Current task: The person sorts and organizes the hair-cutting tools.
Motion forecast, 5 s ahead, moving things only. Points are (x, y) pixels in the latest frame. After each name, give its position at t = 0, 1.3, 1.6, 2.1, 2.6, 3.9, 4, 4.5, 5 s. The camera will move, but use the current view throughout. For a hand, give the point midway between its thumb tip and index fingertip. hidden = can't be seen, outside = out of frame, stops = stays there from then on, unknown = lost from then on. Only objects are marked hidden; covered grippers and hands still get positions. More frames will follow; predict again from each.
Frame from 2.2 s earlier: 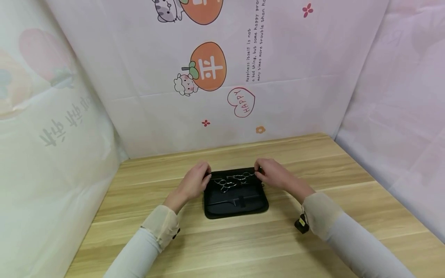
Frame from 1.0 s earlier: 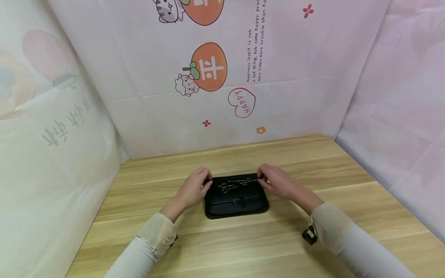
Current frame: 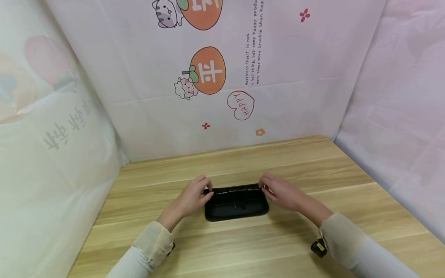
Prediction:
left hand: (217, 192) (218, 198) (218, 199) (218, 202) (220, 205) (221, 212) stops
right hand: (265, 189) (269, 195) (269, 195) (270, 198) (269, 204) (270, 211) (270, 212) (270, 213) (268, 206)

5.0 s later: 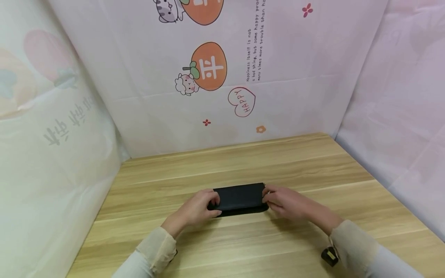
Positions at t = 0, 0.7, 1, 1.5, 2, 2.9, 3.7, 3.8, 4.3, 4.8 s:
left hand: (225, 209) (244, 199) stops
right hand: (269, 203) (268, 184) (268, 185) (269, 185) (270, 187) stops

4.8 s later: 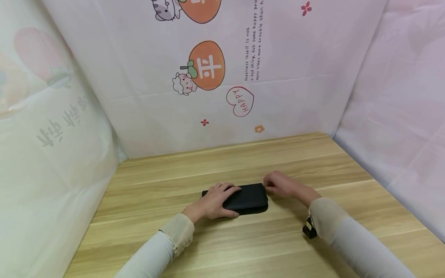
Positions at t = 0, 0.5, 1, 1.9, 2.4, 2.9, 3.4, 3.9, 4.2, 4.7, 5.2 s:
right hand: (271, 189) (272, 191) (273, 192) (275, 193) (276, 195) (276, 198) (276, 199) (277, 202) (277, 203) stops

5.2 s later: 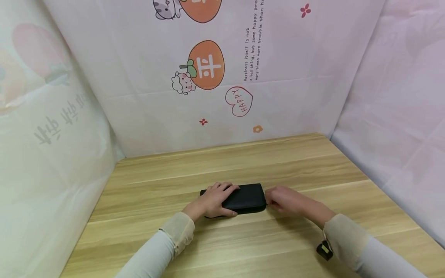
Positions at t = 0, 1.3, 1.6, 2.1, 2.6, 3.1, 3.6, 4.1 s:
right hand: (277, 205) (272, 210) (271, 211) (267, 212) (267, 212) (266, 213) (264, 214) (262, 215)

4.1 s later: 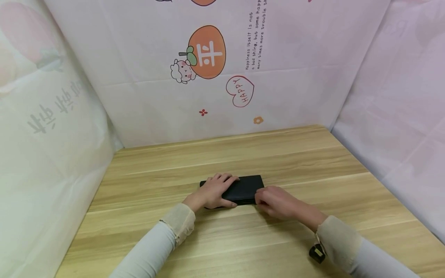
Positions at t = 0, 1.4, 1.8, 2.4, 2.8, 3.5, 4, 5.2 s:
right hand: (264, 207) (261, 208) (259, 208) (257, 208) (255, 208) (253, 208) (251, 208) (248, 208)

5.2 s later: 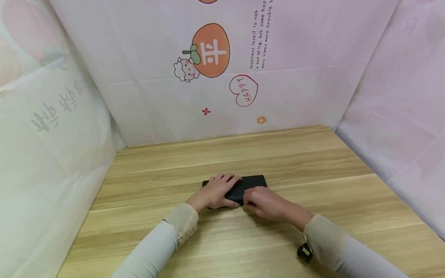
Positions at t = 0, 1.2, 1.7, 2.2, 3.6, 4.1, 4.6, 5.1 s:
left hand: (246, 190) (246, 191) (246, 194) (250, 200) (252, 206) stops
right hand: (251, 208) (253, 208) (254, 208) (255, 208) (260, 193) (257, 186) (252, 188) (251, 188)

